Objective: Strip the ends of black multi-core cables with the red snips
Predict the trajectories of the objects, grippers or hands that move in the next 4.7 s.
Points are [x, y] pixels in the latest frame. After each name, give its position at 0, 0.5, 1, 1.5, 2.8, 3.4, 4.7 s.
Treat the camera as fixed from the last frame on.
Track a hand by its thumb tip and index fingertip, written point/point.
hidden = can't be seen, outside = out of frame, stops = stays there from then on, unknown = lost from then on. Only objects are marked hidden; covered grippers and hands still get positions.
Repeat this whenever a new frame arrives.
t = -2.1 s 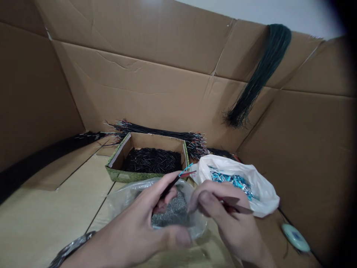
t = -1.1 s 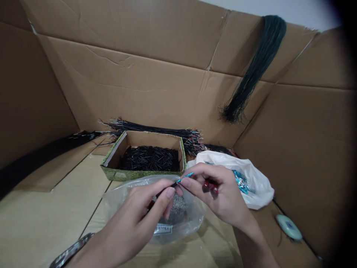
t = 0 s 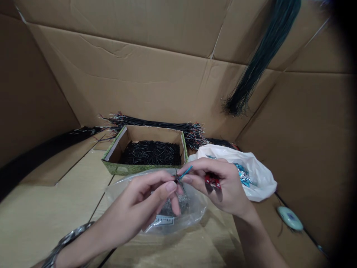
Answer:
red snips: [213, 181] [210, 179] [209, 178] [208, 180] [201, 175] stops
black multi-core cable: [172, 182] [172, 181] [172, 179] [172, 179] [166, 172] [167, 173] [168, 175]
blue foil strip: [186, 172] [184, 168] [184, 167] [183, 169] [177, 158] [179, 159] [179, 162]
left hand: [177, 184]/[179, 204] [176, 181]/[178, 203] [175, 177]/[179, 198] [174, 177]/[178, 206] [174, 175]/[172, 198] [174, 175]/[169, 200] [174, 178]/[167, 202]
right hand: [182, 179]/[179, 176] [180, 179]/[181, 175] [179, 177]/[181, 175] [180, 176]/[181, 173] [192, 179]/[186, 173] [192, 177]/[193, 190] [192, 179]/[185, 177]

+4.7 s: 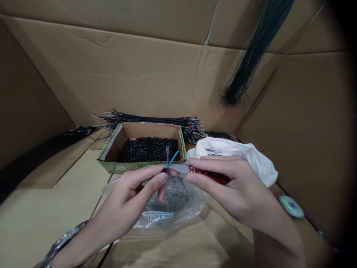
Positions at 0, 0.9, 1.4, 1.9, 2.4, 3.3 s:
red snips: [196, 172] [197, 167] [197, 169] [202, 173] [230, 158] [207, 236]
black multi-core cable: [162, 172] [170, 180] [171, 181] [169, 187] [173, 190] [99, 175]
blue foil strip: [173, 158] [178, 171] [179, 174] [180, 178] [210, 150] hidden
left hand: [168, 174]/[162, 199] [173, 182]/[170, 212] [174, 183]/[175, 201] [174, 192]/[175, 203] [178, 191]/[184, 216] outside
right hand: [187, 175]/[180, 173] [178, 177]/[183, 180] [184, 179]/[182, 179] [184, 185]/[179, 180] [209, 157]/[205, 150] outside/[140, 219]

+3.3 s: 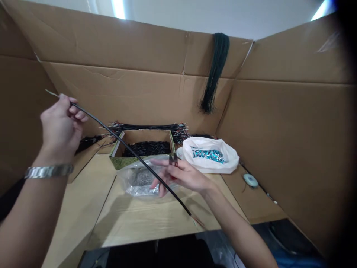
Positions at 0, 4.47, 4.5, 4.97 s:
red snips: [173, 161] [158, 151] [158, 153] [180, 137]
black multi-core cable: hidden [150, 167] [150, 171] [150, 158]
left hand: [68, 100]/[75, 105] [129, 158]/[142, 158] [129, 158]/[142, 158] [153, 150]/[157, 160]
right hand: [169, 166]/[149, 161] [142, 151]/[144, 163] [140, 154]/[143, 166] [168, 136]/[169, 149]

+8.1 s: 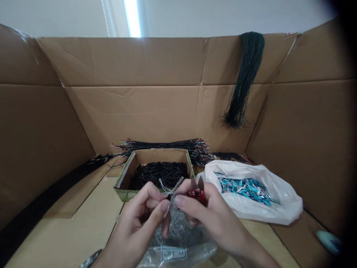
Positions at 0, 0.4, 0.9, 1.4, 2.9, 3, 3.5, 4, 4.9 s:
red snips: [197, 192] [203, 174] [196, 179] [199, 171] [209, 221] [206, 220] [191, 235] [198, 224] [199, 223]
black multi-core cable: [168, 199] [167, 199] [169, 203] [156, 183] [170, 216] [170, 218] [167, 212] [170, 214] [168, 216]
left hand: [167, 201]/[161, 214] [167, 200]/[159, 215] [166, 202]/[162, 215] [156, 182]/[153, 193] [176, 220]/[172, 228] [175, 221]/[172, 234] [173, 215]/[167, 234] [175, 220]/[165, 245] [175, 220]/[165, 241]
right hand: [174, 197]/[178, 206] [182, 179]/[183, 188] [177, 198]/[185, 202] [188, 174]/[184, 165] [201, 225]/[196, 212] [197, 226]/[196, 220] [189, 236]/[182, 234] [194, 231]/[192, 228] [191, 222]/[201, 241]

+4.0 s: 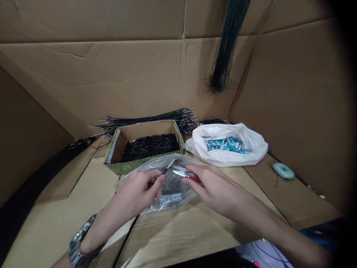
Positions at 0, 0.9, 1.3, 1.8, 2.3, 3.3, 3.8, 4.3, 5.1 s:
red snips: [187, 175] [188, 174] [186, 174] [177, 175] [176, 175] [183, 175] [188, 175] [180, 178] [185, 171]
left hand: [167, 176]/[161, 195] [167, 177]/[160, 194] [168, 178]/[162, 194] [166, 179]/[160, 197] [171, 179]/[164, 195] [171, 173]/[168, 184] [171, 173]/[172, 185] stops
right hand: [184, 180]/[183, 179] [181, 174]/[190, 185] [178, 176]/[186, 186] [176, 177]/[177, 183] [181, 178]/[178, 182] unknown

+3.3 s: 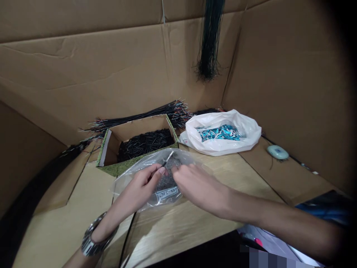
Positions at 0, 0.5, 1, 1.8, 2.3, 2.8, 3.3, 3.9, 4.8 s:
red snips: [177, 169] [182, 168] [175, 172] [178, 166] [190, 151] [178, 166] [185, 157] [185, 165] [173, 168]
black multi-core cable: [161, 168] [162, 168] [162, 170] [158, 176] [159, 168] [154, 165] [157, 169] [157, 168] [163, 170]
left hand: [165, 169]/[163, 180] [164, 169]/[167, 181] [165, 168]/[164, 184] [164, 167]/[165, 182] [163, 167]/[167, 180] [158, 166]/[162, 181] [161, 169]/[165, 185] [161, 168]/[164, 181] [165, 172]/[163, 186]

